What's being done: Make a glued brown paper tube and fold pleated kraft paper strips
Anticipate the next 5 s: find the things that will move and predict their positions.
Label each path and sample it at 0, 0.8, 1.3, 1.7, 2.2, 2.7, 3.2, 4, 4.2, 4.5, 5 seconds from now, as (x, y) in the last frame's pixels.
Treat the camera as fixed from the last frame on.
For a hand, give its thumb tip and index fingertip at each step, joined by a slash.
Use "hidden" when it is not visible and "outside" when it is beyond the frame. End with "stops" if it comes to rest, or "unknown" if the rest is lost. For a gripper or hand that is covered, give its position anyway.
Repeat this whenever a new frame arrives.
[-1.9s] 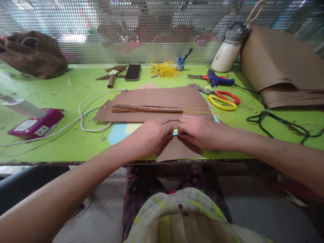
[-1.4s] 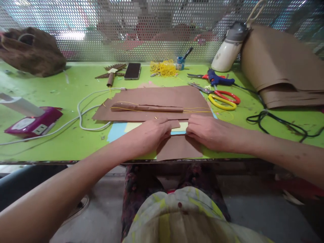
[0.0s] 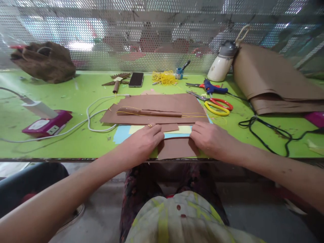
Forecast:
small brown kraft paper sheet: (177, 148) (172, 133) (173, 126) (174, 125) (176, 128) (178, 127) (180, 125) (183, 129) (184, 129) (183, 130) (179, 130)
left hand: (157, 142)/(159, 144) (181, 125)/(174, 132) (178, 116)/(175, 125) (177, 117)/(174, 126) (180, 118)/(174, 128) (179, 119)/(173, 130) (176, 119)/(167, 130) (179, 123)/(170, 132) (179, 124)/(169, 133) (178, 126)/(169, 135) (180, 119)/(171, 130)
right hand: (193, 138)/(197, 143) (195, 120)/(188, 120) (179, 113)/(180, 119) (178, 113)/(179, 118) (180, 112)/(182, 120) (184, 110)/(192, 122) (186, 108)/(191, 119) (183, 114)/(186, 118) (185, 116)/(188, 119) (184, 119)/(187, 121) (182, 118)/(184, 123)

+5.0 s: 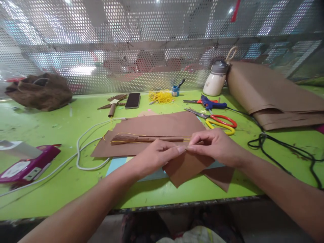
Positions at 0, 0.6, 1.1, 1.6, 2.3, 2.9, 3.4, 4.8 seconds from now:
small brown kraft paper sheet: (186, 165) (187, 169) (188, 163) (189, 160) (186, 158) (183, 148) (187, 177) (182, 183)
left hand: (186, 153)/(176, 167) (185, 156)/(175, 169) (180, 156)/(172, 166) (176, 158)/(179, 156) (178, 149)/(171, 158) (186, 159)/(189, 167) (182, 162)/(178, 164) (174, 169)/(175, 171)
right hand: (188, 149)/(191, 153) (187, 150)/(192, 155) (189, 146)/(194, 149) (193, 140)/(193, 147) (197, 132)/(188, 135) (194, 155)/(187, 157) (185, 163)/(185, 165) (184, 167)/(184, 169)

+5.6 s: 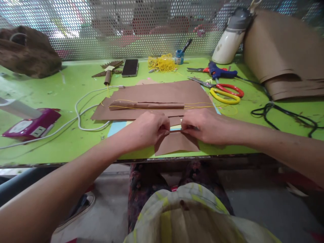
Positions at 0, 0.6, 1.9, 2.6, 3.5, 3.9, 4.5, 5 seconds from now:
small brown kraft paper sheet: (177, 143) (177, 143) (178, 139) (176, 121) (176, 125) (182, 118) (184, 113) (185, 112)
left hand: (165, 132)/(167, 134) (159, 132)/(160, 136) (191, 126)/(180, 135) (178, 109)/(178, 116) (178, 114)/(169, 125) (178, 108)/(182, 121) (180, 108)/(192, 119) (181, 107)/(185, 121)
right hand: (185, 129)/(186, 132) (192, 131)/(192, 134) (202, 126)/(205, 132) (177, 106)/(181, 111) (180, 103)/(188, 117) (184, 97)/(186, 108) (188, 94)/(189, 103) (191, 91)/(192, 100)

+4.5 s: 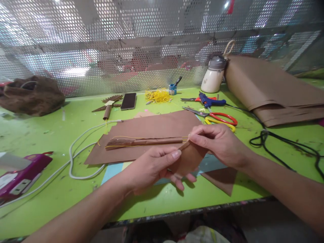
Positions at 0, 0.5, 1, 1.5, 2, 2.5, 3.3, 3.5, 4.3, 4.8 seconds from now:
small brown kraft paper sheet: (187, 159) (188, 155) (189, 155) (186, 160) (187, 158) (189, 164) (190, 165) (191, 165) (188, 171) (186, 172)
left hand: (183, 154)/(197, 164) (183, 151)/(189, 163) (179, 154)/(173, 171) (180, 156)/(174, 171) (178, 155)/(174, 169) (181, 160)/(175, 172) (181, 159)/(173, 171) (184, 160)/(180, 169) (183, 159)/(174, 171) (185, 160)/(177, 170)
right hand: (189, 139)/(191, 146) (192, 135)/(193, 141) (194, 142)/(196, 147) (191, 149)/(190, 150) (192, 150)/(194, 156) (191, 156)/(194, 163) (192, 154)/(196, 160) (191, 156)/(195, 161) (192, 158)/(196, 162) (193, 158)/(198, 163)

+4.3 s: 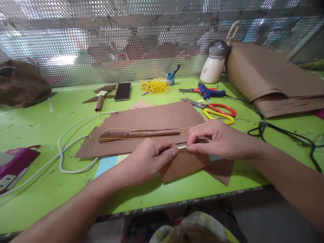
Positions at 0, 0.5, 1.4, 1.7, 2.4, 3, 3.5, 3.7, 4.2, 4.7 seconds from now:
small brown kraft paper sheet: (185, 163) (182, 165) (178, 162) (181, 158) (188, 162) (179, 159) (181, 169) (179, 171) stops
left hand: (180, 151)/(170, 164) (182, 152)/(174, 162) (171, 151)/(156, 161) (170, 149)/(162, 160) (176, 141)/(179, 150) (173, 152)/(169, 155) (171, 159)/(175, 164) (166, 161)/(167, 170) (164, 163)/(167, 168) (169, 162)/(169, 167)
right hand: (189, 150)/(193, 154) (190, 150)/(196, 155) (194, 142)/(202, 148) (196, 135)/(193, 141) (190, 152)/(191, 154) (185, 151)/(186, 153) (182, 157)/(183, 162) (182, 157)/(180, 161) (185, 159)/(183, 162) (185, 158)/(188, 162)

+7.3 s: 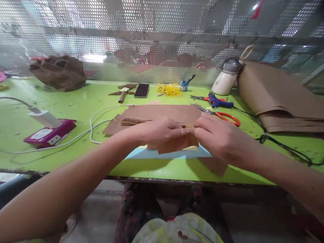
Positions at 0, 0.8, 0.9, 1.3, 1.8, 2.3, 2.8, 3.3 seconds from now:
small brown kraft paper sheet: (177, 142) (174, 132) (175, 133) (179, 134) (184, 131) (187, 129) (186, 125) (189, 125)
left hand: (190, 133)/(178, 144) (184, 123)/(179, 131) (183, 122)/(182, 132) (184, 128)/(176, 137) (182, 129)/(176, 137) (184, 126)/(183, 133) (180, 125)/(182, 127) (181, 124)/(180, 129)
right hand: (197, 137)/(199, 142) (186, 122)/(187, 128) (187, 124)/(186, 130) (189, 124)/(189, 131) (189, 129)/(190, 128) (189, 123)/(190, 125) (194, 122)/(192, 121) (197, 122)/(194, 122)

